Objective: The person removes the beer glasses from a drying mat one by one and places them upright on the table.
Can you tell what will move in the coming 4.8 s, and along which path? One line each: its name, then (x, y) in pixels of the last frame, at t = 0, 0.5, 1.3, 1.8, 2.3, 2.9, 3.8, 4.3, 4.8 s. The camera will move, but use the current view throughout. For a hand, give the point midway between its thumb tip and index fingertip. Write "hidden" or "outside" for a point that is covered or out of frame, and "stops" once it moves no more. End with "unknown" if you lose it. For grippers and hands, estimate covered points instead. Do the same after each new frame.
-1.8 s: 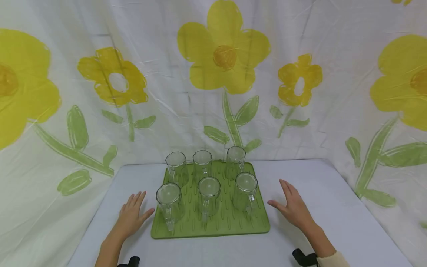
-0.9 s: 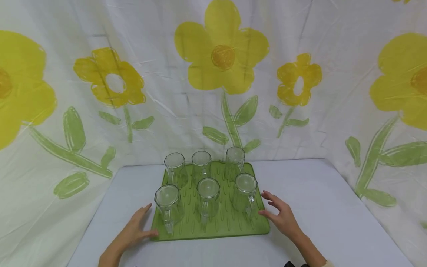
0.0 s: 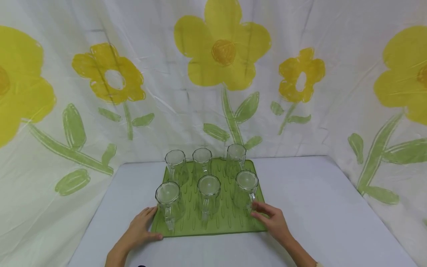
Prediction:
clear glass beer mug: (246, 189) (244, 189) (245, 188) (245, 188) (245, 190) (248, 186) (250, 172) (250, 168) (249, 166)
right hand: (250, 209) (248, 210) (248, 206) (251, 206) (254, 206) (260, 200) (265, 187) (264, 182) (263, 180)

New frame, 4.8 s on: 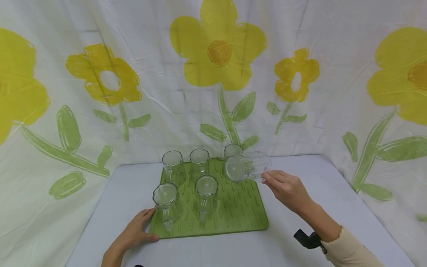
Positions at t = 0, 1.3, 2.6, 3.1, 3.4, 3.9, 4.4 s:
clear glass beer mug: (246, 166) (246, 165) (244, 164) (241, 164) (239, 165) (234, 166) (233, 170)
left hand: (154, 224) (154, 224) (149, 174) (175, 161) (189, 158) (214, 158) (224, 165)
right hand: (260, 179) (260, 178) (258, 176) (256, 175) (254, 175) (251, 177) (249, 181)

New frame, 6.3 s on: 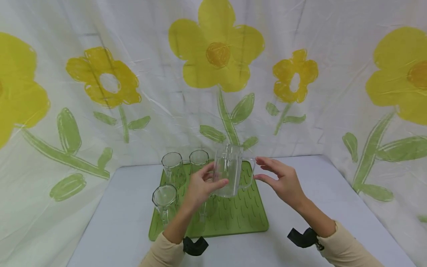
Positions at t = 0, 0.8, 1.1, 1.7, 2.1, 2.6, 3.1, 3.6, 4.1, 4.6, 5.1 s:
clear glass beer mug: (228, 170) (230, 170) (232, 170) (232, 170) (231, 169) (240, 157) (253, 146) (261, 140) (266, 142) (268, 146) (267, 152)
left hand: (219, 171) (222, 175) (223, 176) (224, 175) (224, 174) (209, 174) (175, 180) (152, 188) (144, 202) (148, 216) (153, 224)
right hand: (254, 169) (250, 172) (252, 171) (253, 172) (252, 170) (260, 161) (273, 151) (278, 146) (279, 149) (277, 155) (275, 162)

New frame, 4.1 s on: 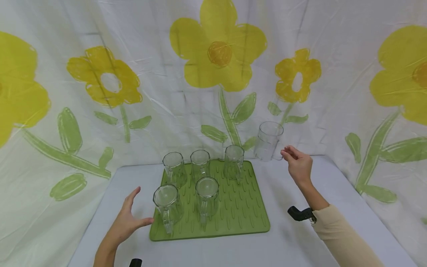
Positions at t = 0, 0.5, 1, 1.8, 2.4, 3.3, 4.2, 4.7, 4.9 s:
clear glass beer mug: (268, 142) (269, 146) (268, 152) (269, 157) stops
left hand: (145, 202) (149, 216) (154, 224) stops
right hand: (281, 149) (279, 155) (276, 162) (274, 168) (275, 167) (258, 167) (234, 174) stops

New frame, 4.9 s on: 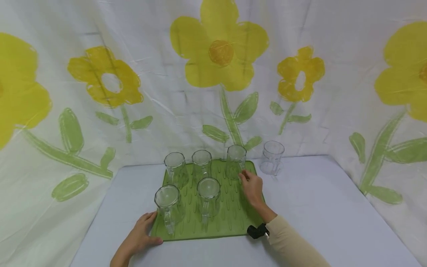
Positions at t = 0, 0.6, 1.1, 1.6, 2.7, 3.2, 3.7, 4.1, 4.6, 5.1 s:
clear glass beer mug: (236, 161) (235, 164) (235, 165) (237, 166) (240, 164) (239, 164) stops
right hand: (237, 173) (241, 173) (243, 174) (246, 175) (252, 173) (252, 174) (254, 177) stops

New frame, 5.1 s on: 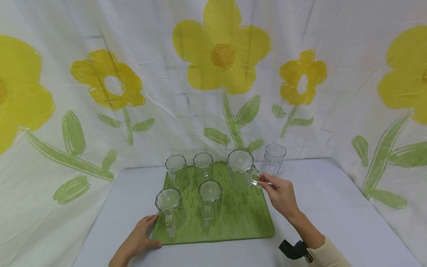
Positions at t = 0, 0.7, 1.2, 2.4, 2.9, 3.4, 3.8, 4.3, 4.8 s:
clear glass beer mug: (240, 170) (239, 169) (238, 168) (237, 172) (236, 175) (234, 179) (233, 182) (230, 186) (230, 186)
left hand: (157, 231) (157, 231) (155, 231) (153, 177) (184, 170) (206, 168) (212, 169) (218, 177) (224, 182)
right hand: (256, 181) (256, 180) (255, 180) (256, 183) (256, 186) (256, 189) (256, 191) (252, 195) (252, 195)

